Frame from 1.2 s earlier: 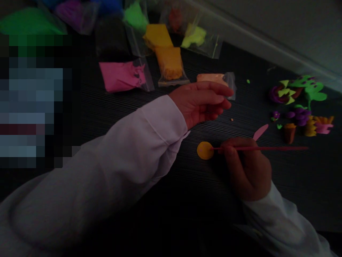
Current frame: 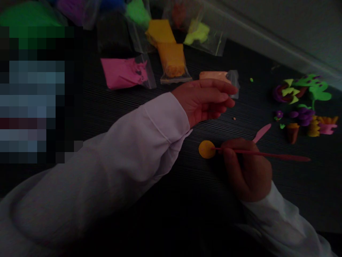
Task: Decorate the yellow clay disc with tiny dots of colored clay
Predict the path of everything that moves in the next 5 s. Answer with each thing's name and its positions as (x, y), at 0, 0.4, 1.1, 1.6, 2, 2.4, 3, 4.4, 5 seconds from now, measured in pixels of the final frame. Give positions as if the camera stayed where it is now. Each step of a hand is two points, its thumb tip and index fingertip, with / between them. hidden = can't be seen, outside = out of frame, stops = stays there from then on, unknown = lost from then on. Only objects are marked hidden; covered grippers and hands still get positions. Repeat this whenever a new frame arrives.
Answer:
thin pink sculpting stick: (261, 153) (263, 154) (255, 156) (256, 153) (263, 147) (272, 142) (266, 148) (252, 143) (255, 144)
left hand: (226, 93)/(234, 93) (227, 93)/(235, 93) (230, 96)/(237, 93) (230, 94)/(237, 93) (226, 95)/(235, 93) (230, 96)/(237, 93) (230, 95)/(237, 92) (232, 99)/(240, 91) (233, 99)/(240, 92)
right hand: (227, 153)/(222, 151) (227, 153)/(223, 151) (224, 155)/(220, 154) (224, 154)/(220, 152) (230, 150)/(226, 146) (236, 148)/(231, 145) (231, 151)/(228, 146) (220, 146)/(217, 142) (222, 147)/(219, 143)

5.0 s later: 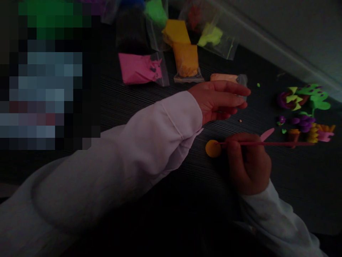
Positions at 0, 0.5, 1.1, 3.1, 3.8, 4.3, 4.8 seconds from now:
thin pink sculpting stick: (266, 143) (264, 154) (252, 155) hidden (258, 123) stops
pink plastic clay knife: (266, 136) (266, 136) (266, 136) (266, 136) (265, 172) (242, 206) (234, 200)
left hand: (243, 102)/(251, 95) (242, 101)/(250, 95) (242, 102)/(251, 95) (242, 103)/(249, 98) (235, 99)/(239, 96) (237, 98)/(236, 95) (239, 99)/(239, 96)
right hand: (229, 147)/(227, 143) (226, 153)/(223, 148) (221, 156)/(217, 151) unknown

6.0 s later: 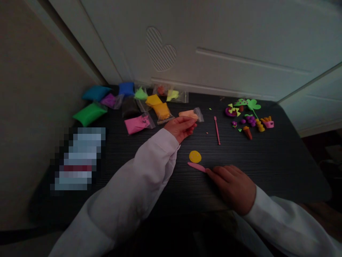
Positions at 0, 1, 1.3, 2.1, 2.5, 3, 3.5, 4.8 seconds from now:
yellow clay disc: (195, 156) (195, 156) (195, 156) (195, 156) (196, 156) (199, 154) (198, 152) (199, 127)
pink plastic clay knife: (201, 168) (198, 166) (195, 165) (197, 166) (200, 166) (206, 163) (208, 156) (212, 131)
left hand: (194, 122)/(194, 121) (194, 122)/(194, 121) (195, 121)/(194, 121) (194, 121)/(195, 121) (194, 121)/(194, 121) (194, 122)/(194, 121) (196, 121)/(193, 122) (197, 128)/(193, 128)
right hand: (214, 181)/(205, 170) (211, 181)/(201, 170) (207, 182)/(198, 170) (205, 183)/(198, 170) (207, 181)/(199, 166) (213, 176)/(205, 162) (218, 166)/(212, 157) (220, 140)/(215, 131)

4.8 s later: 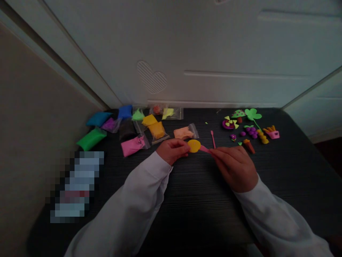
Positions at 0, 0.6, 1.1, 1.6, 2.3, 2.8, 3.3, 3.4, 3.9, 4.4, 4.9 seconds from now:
yellow clay disc: (194, 146) (194, 146) (192, 144) (194, 145) (194, 144) (193, 145) (194, 146) (195, 146) (193, 186) stops
pink plastic clay knife: (206, 150) (207, 150) (222, 139) (222, 142) (220, 137) stops
left hand: (190, 148)/(187, 147) (191, 148)/(189, 148) (189, 146)/(185, 146) (191, 149)/(188, 148) (190, 148)/(187, 146) (188, 146)/(186, 146) (188, 146)/(185, 146) (187, 145)/(184, 145) (183, 139)/(183, 145) (185, 143)/(186, 144) (194, 153)/(195, 153)
right hand: (216, 159)/(210, 150) (218, 161)/(212, 151) (229, 151)/(227, 144) (225, 150)/(225, 150) (200, 146)/(196, 146) (198, 149)/(196, 148) (199, 148)/(196, 147) (200, 148)/(198, 148) (194, 178)/(199, 180) (198, 159)/(195, 155) (199, 158)/(195, 149)

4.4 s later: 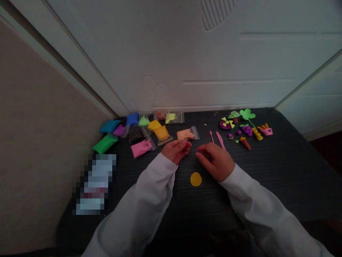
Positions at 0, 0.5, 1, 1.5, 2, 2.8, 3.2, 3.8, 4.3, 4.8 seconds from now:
left hand: (187, 143)/(188, 144) (195, 150)/(196, 151) (192, 146)/(197, 148) (191, 146)/(195, 146) (190, 145)/(194, 146) (193, 148)/(196, 147) stops
right hand: (199, 155)/(197, 152) (199, 154)/(195, 147) (202, 150)/(199, 147) (214, 140)/(209, 143) (215, 141)/(208, 143) (201, 152)/(198, 147) (199, 154)/(195, 147) (204, 151)/(198, 146) (203, 151)/(199, 146) (202, 153)/(197, 147)

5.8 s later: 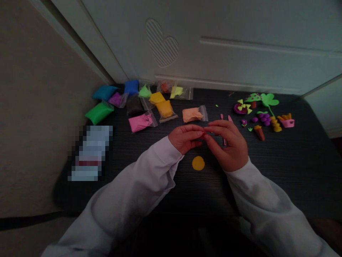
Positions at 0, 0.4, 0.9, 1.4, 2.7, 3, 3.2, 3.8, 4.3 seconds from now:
left hand: (202, 134)/(203, 130) (203, 134)/(203, 131) (201, 129)/(203, 130) (196, 124)/(201, 126) (196, 121)/(201, 125) (196, 121)/(201, 125) (195, 121)/(201, 125) (195, 121)/(202, 123) (195, 120)/(204, 122)
right hand: (209, 138)/(205, 130) (209, 138)/(204, 131) (213, 135)/(211, 130) (209, 157)/(203, 152) (206, 161)/(201, 157) (205, 159)/(201, 155) (215, 150)/(212, 149) (235, 135)/(224, 143) (202, 163)/(196, 159)

